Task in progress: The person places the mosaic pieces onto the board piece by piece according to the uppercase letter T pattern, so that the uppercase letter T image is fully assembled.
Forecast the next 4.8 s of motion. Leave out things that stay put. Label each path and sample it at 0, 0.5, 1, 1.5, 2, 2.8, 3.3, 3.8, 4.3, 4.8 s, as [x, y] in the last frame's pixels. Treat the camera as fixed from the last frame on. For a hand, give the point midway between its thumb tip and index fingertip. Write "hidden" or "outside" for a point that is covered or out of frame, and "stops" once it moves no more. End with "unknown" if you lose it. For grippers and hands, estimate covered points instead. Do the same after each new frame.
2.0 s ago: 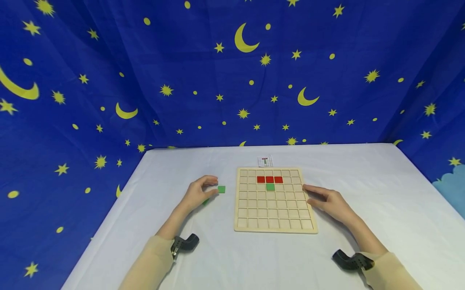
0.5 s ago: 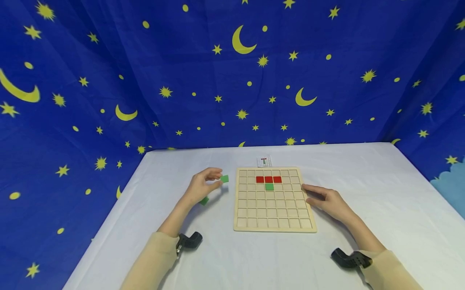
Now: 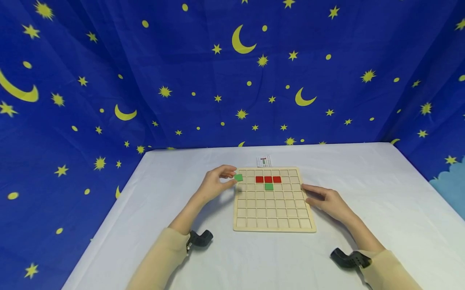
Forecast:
green square tile: [238, 177] [253, 180] [265, 182] [270, 187] [270, 193] stops
left hand: [235, 175] [249, 176] [262, 179] [267, 185] [268, 190] [268, 191] [268, 191] [268, 185] [231, 177] [203, 183]

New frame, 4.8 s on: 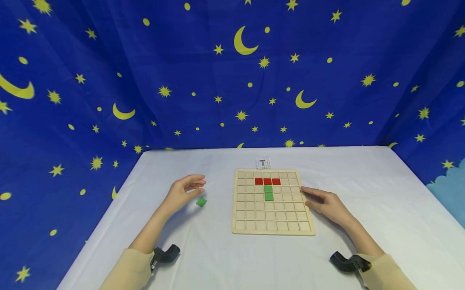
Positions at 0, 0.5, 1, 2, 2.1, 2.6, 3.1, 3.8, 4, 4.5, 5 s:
green square tile: [201, 201] [201, 201] [201, 202] [202, 200] [202, 200] [202, 192] [208, 188] [232, 188] [242, 189] [257, 189] [268, 190]
left hand: [202, 185] [197, 194] [199, 200] [199, 199] [199, 199] [198, 190] [204, 186] [229, 186] [239, 187] [254, 187] [265, 190]

